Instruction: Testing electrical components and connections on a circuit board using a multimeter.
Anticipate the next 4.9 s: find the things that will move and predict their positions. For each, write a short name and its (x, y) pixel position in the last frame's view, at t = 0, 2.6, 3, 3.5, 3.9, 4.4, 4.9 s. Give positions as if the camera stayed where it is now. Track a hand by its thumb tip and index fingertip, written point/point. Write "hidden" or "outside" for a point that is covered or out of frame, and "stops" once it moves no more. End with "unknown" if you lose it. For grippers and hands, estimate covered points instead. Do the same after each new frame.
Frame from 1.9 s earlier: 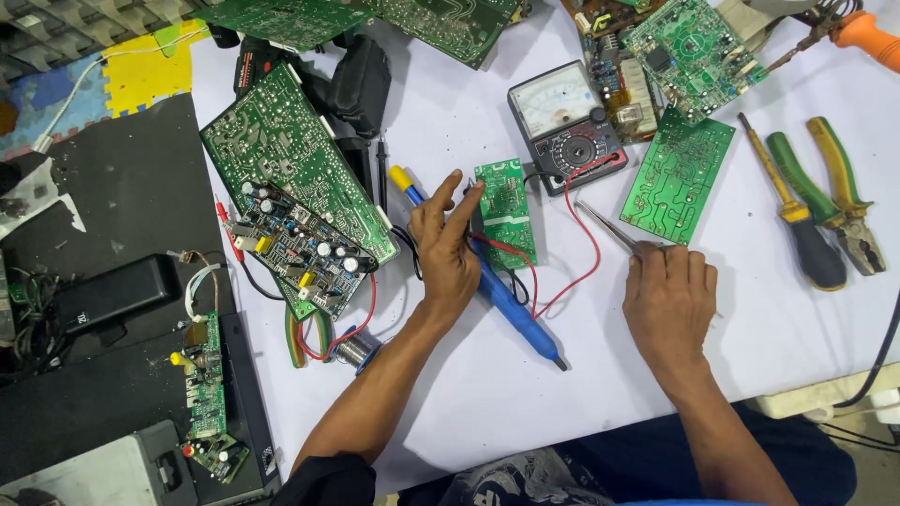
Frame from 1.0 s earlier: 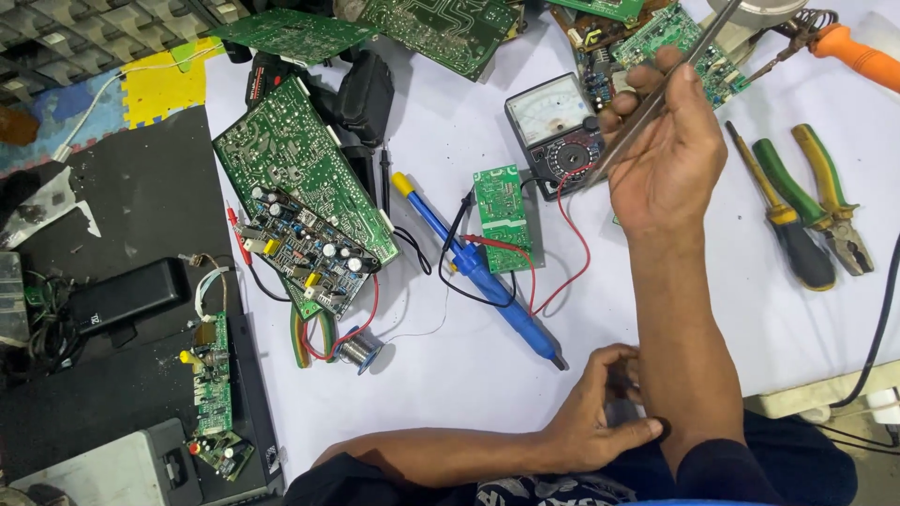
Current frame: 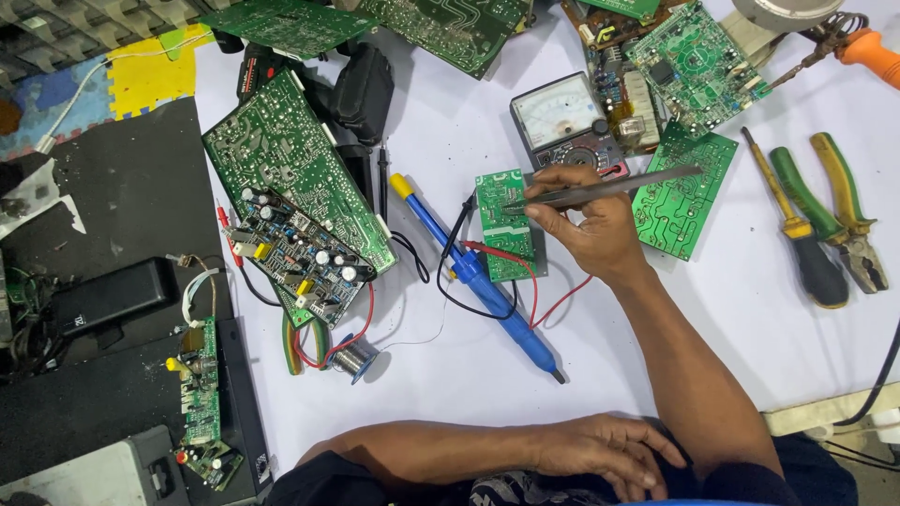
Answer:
long metal tweezers: (605, 190) (608, 245) (604, 245) (619, 242) (611, 245) (616, 244) (619, 245)
black multimeter probe: (461, 219) (461, 219) (461, 219) (461, 219) (461, 219) (477, 177) (474, 182)
left hand: (648, 477)/(681, 467) outside (598, 493)/(588, 470) outside (505, 275)/(501, 244) (484, 212)/(470, 183) (489, 215)/(478, 202)
right hand: (530, 210)/(539, 178) (527, 226)/(524, 215) (524, 226)/(520, 215) (535, 224)/(528, 217) (530, 222)/(528, 215) stops

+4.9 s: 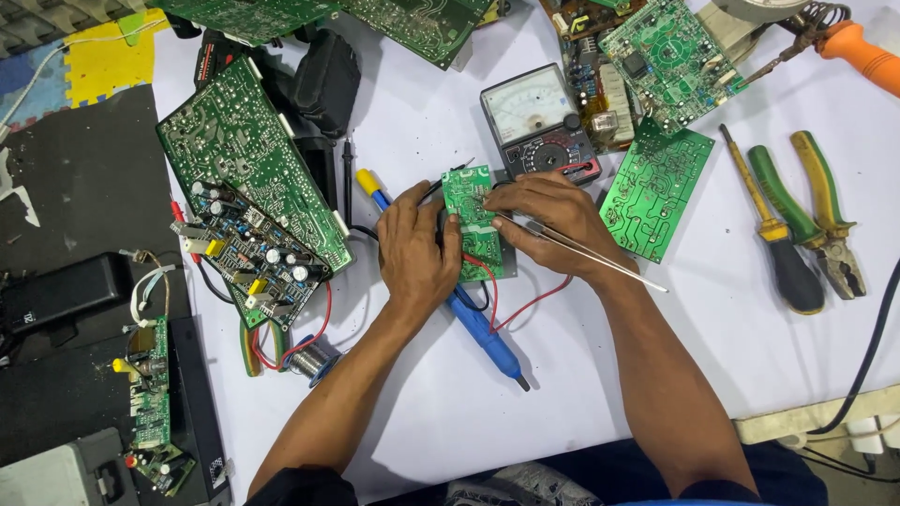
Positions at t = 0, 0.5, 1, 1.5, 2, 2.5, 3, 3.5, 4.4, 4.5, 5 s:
long metal tweezers: (581, 250) (583, 247) (567, 255) (567, 255) (566, 258) (567, 258) (558, 261) (562, 261) (571, 257) (569, 260) (580, 254)

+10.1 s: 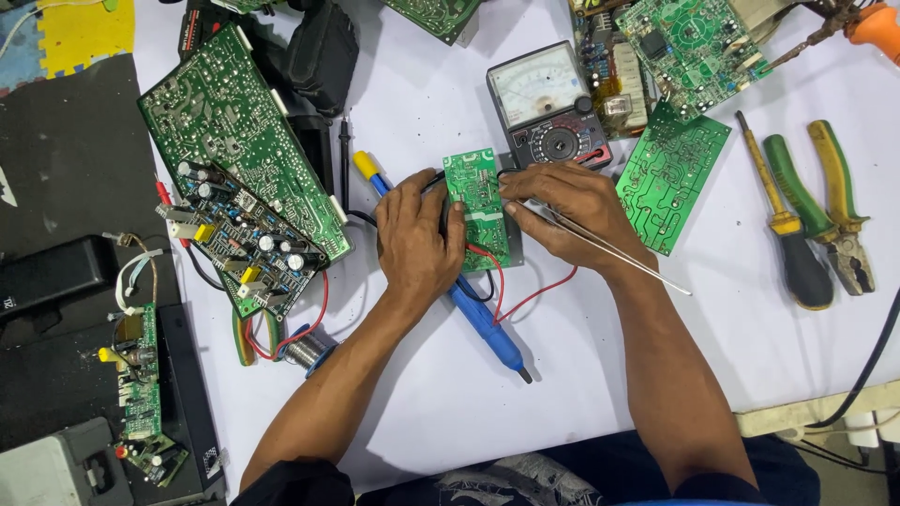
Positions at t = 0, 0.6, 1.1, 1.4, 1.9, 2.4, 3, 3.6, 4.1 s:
long metal tweezers: (603, 245) (598, 245) (578, 250) (574, 251) (576, 254) (583, 249) (575, 253) (585, 247) (598, 247)
small green circuit board with white stripe: (477, 209) (478, 209) (477, 209) (478, 209) (476, 209) (477, 208) (478, 208) (477, 192) (475, 189)
left hand: (458, 204)/(449, 190) (458, 203)/(448, 188) (458, 203)/(448, 188) (458, 203)/(448, 187) (458, 204)/(448, 186) (484, 227)/(450, 184) (500, 282)/(453, 182) (500, 255)/(444, 168) (503, 252)/(445, 166)
right hand: (503, 205)/(505, 201) (499, 208)/(506, 206) (494, 201)/(496, 197) (494, 201)/(495, 194) (482, 219)/(484, 214) (484, 219)/(485, 212) (479, 220)/(480, 210) (488, 220)/(485, 211) (498, 240)/(491, 232)

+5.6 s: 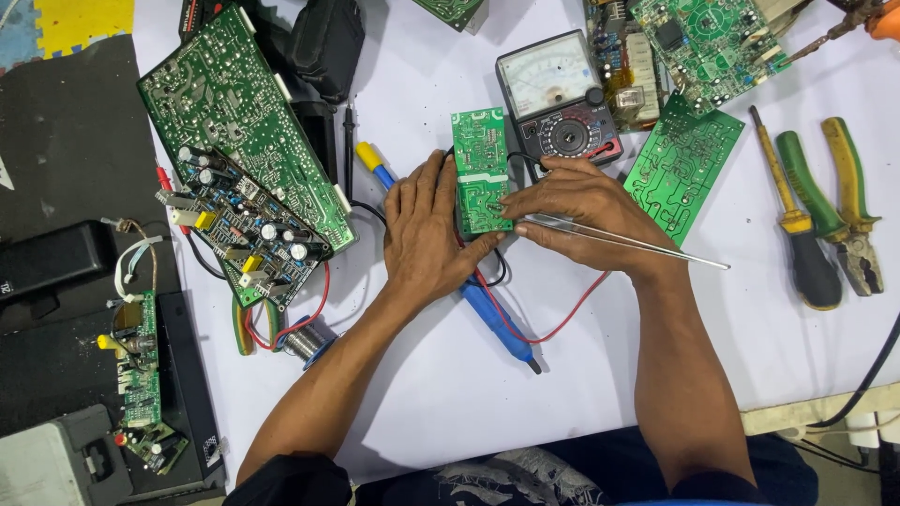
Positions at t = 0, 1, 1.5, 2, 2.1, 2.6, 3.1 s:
long metal tweezers: (622, 239) (619, 247) (634, 240) (607, 244) (596, 244) (585, 246) (575, 242)
right hand: (514, 229)/(507, 221) (517, 229)/(511, 221) (523, 230)/(519, 224) (506, 217)/(499, 209) (501, 215)/(496, 206) (492, 216)/(489, 212) (494, 202)/(487, 182)

